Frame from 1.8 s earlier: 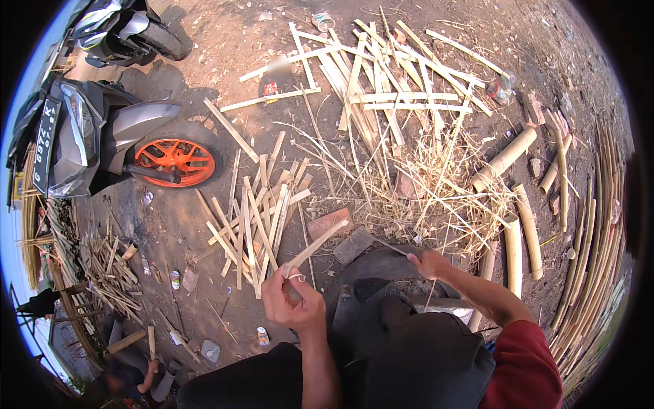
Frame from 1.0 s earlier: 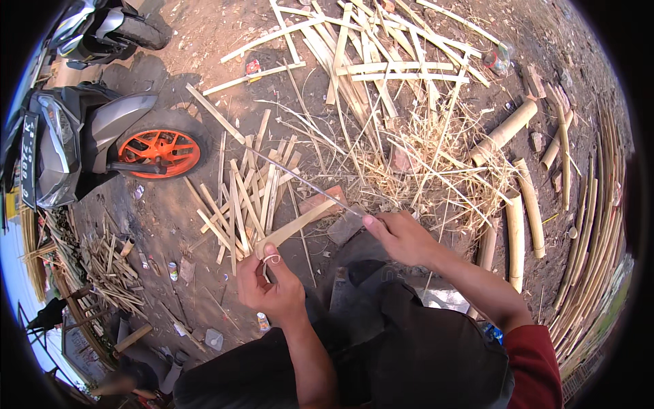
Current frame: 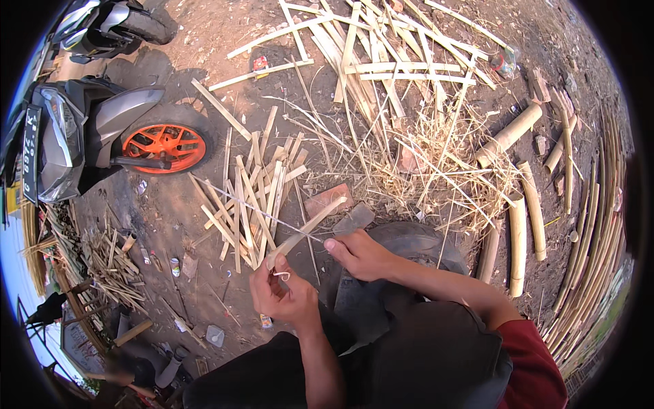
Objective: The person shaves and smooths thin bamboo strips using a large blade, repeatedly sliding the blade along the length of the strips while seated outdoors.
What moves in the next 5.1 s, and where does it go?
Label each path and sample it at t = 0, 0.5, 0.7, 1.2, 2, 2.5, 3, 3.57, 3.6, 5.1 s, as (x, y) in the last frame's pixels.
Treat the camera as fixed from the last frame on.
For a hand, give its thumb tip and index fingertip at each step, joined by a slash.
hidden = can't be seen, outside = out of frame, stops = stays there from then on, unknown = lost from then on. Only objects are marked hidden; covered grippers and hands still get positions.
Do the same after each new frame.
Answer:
flat bamboo strip: (306, 230) (300, 234) (303, 241) (301, 232) (292, 232) (288, 237) (293, 241) (280, 240) (280, 239) (270, 220)
machete with wooden handle: (278, 221) (293, 226) (266, 245) (343, 212) (335, 218) (350, 218) (362, 217) (373, 211) (375, 216) (348, 217)
left hand: (277, 260)/(271, 259) (271, 266)/(264, 266) (272, 266)/(264, 266) (275, 259)/(271, 266) (236, 244)/(257, 262) (247, 244)/(266, 263) (254, 241)/(272, 258) (232, 251)/(254, 257) (233, 249)/(253, 255) (229, 208)/(244, 212)
right hand: (332, 240)/(345, 252) (333, 246)/(347, 252) (325, 245)/(342, 250) (364, 227)/(378, 238) (356, 225)/(371, 236) (374, 226)/(396, 236) (383, 221)/(404, 232) (387, 222)/(407, 232) (387, 224)/(405, 230) (371, 232)/(389, 234)

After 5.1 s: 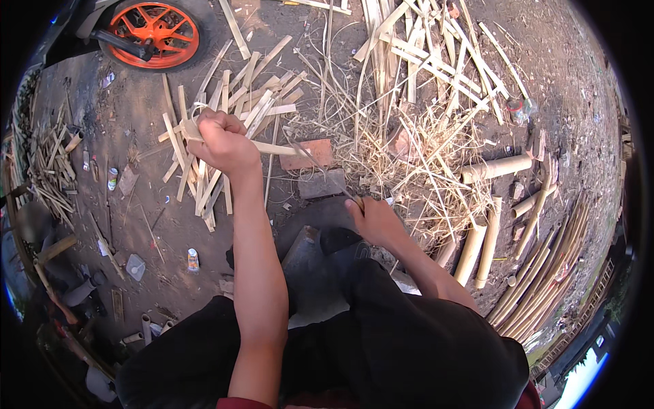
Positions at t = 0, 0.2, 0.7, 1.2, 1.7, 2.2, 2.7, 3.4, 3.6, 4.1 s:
flat bamboo strip: (255, 146) (261, 142) (249, 146) (245, 148) (240, 152) (243, 152) (242, 159) (327, 149) (353, 134) (378, 106)
machete with wooden handle: (329, 176) (329, 104) (356, 113) (339, 124) (339, 124) (339, 142) (353, 178) (463, 127) (507, 127) (437, 13)
left hand: (211, 115)/(227, 126) (215, 100)/(237, 114) (202, 111)/(220, 122) (190, 115)/(211, 126) (183, 128)/(199, 135) (190, 130)/(203, 141) (193, 138)/(197, 156) (183, 166)/(191, 167) (217, 160)/(219, 164) (394, 103)/(398, 87)
right hand: (351, 201)/(365, 209) (354, 164)/(367, 175) (378, 172)/(373, 194) (361, 178)/(364, 197) (357, 186)/(361, 201) (360, 193)/(362, 212) (369, 205)/(376, 217) (436, 135)/(432, 143) (458, 130)/(459, 139) (382, 110)/(404, 112)

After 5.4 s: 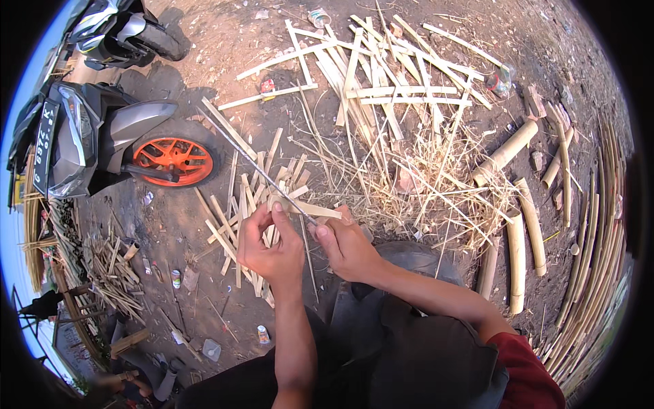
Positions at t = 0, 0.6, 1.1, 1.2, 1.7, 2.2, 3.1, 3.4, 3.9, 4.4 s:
flat bamboo strip: (302, 208) (294, 221) (291, 222) (293, 221) (286, 225) (285, 230) (293, 234) (293, 233) (281, 242) (285, 235)
machete with wooden handle: (268, 178) (262, 200) (260, 196) (268, 204) (282, 217) (330, 221) (292, 224) (341, 226) (328, 232) (337, 236)
left hand: (273, 210)/(264, 209) (257, 220)/(249, 219) (255, 227)/(248, 227) (256, 226)/(249, 226) (244, 231)/(237, 230) (250, 236)/(242, 237) (245, 232)/(253, 245) (235, 232)/(248, 252) (224, 248)/(239, 265) (240, 224)/(251, 247)
right hand: (320, 231)/(324, 239) (315, 241)/(327, 245) (317, 239)/(325, 246) (322, 244)/(330, 250) (321, 238)/(334, 243) (347, 242)/(355, 248) (321, 244)/(330, 250) (356, 240)/(367, 248) (353, 244)/(370, 256) (365, 248)/(377, 257)

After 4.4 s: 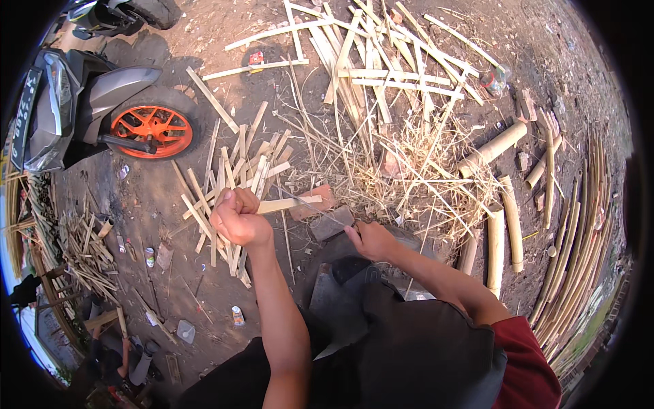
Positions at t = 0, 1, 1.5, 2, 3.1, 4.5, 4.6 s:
flat bamboo strip: (272, 207) (264, 208) (258, 194) (251, 197) (256, 204) stops
machete with wooden handle: (321, 212) (349, 215) (327, 210) (328, 207) (345, 217) (340, 213) (345, 212)
left hand: (223, 193)/(233, 219) (204, 206)/(222, 218) (216, 172)/(222, 193) (204, 176)/(214, 187) (215, 197)/(218, 211) (220, 197)/(221, 212) (222, 193)/(223, 209)
right hand: (350, 226)/(362, 236) (369, 229)/(379, 241) (354, 230)/(365, 243) (355, 224)/(367, 234) (364, 230)/(379, 241) (369, 233)/(382, 246) (370, 229)/(382, 240)

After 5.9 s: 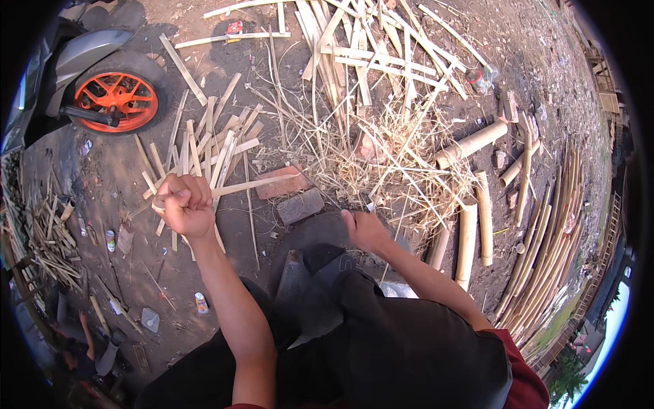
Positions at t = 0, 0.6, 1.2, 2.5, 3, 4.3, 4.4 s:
flat bamboo strip: (231, 189) (227, 189) (225, 178) (222, 167) (229, 167) (235, 162) (232, 167)
machete with wooden handle: (329, 199) (324, 196) (298, 193) (267, 164) (289, 173) (257, 154) (251, 155)
left hand: (180, 188)/(183, 204) (181, 183)/(181, 199) (176, 162)/(186, 176) (191, 148)/(192, 167) (191, 144)/(193, 162) (187, 130)/(203, 140) (183, 134)/(198, 144)
right hand: (346, 214)/(357, 229) (342, 208)/(354, 224) (326, 215)/(338, 230) (295, 187)/(307, 200) (304, 192)/(315, 202) (288, 187)/(292, 202) (288, 189)/(293, 202)

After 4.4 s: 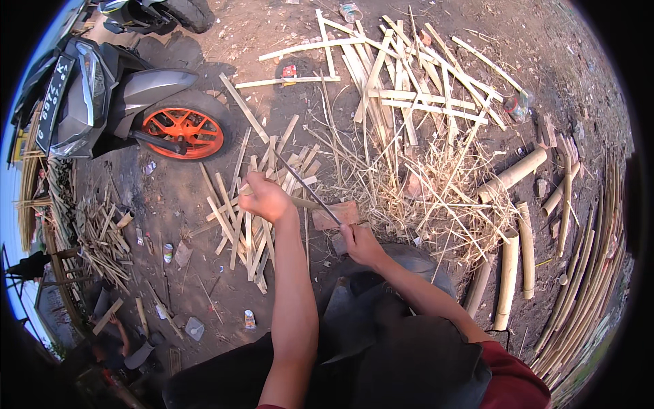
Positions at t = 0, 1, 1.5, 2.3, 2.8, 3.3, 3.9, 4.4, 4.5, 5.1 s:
flat bamboo strip: (294, 201) (290, 203) (276, 204) (221, 172) (203, 226) (256, 225) (229, 225) (285, 252) (278, 260) (251, 279)
machete with wooden handle: (310, 191) (340, 209) (346, 217) (407, 231) (382, 220) (379, 216) (340, 184) (258, 186) (255, 199) (443, 118)
left hand: (253, 172)/(266, 181) (245, 181)/(257, 184) (230, 184)/(240, 190) (131, 149)/(138, 153) (193, 226)/(186, 218) (219, 210)/(223, 205) (231, 200)/(240, 204) (290, 212)/(302, 216) (290, 215)/(301, 221) (263, 241)/(271, 256)
right hand: (341, 221)/(346, 234) (347, 223)/(357, 231) (363, 231)/(373, 242) (416, 247)/(421, 262) (399, 242)/(411, 256) (396, 244)/(402, 260) (362, 234)/(374, 243) (310, 219)/(339, 211) (309, 223)/(337, 210) (451, 132)/(457, 155)

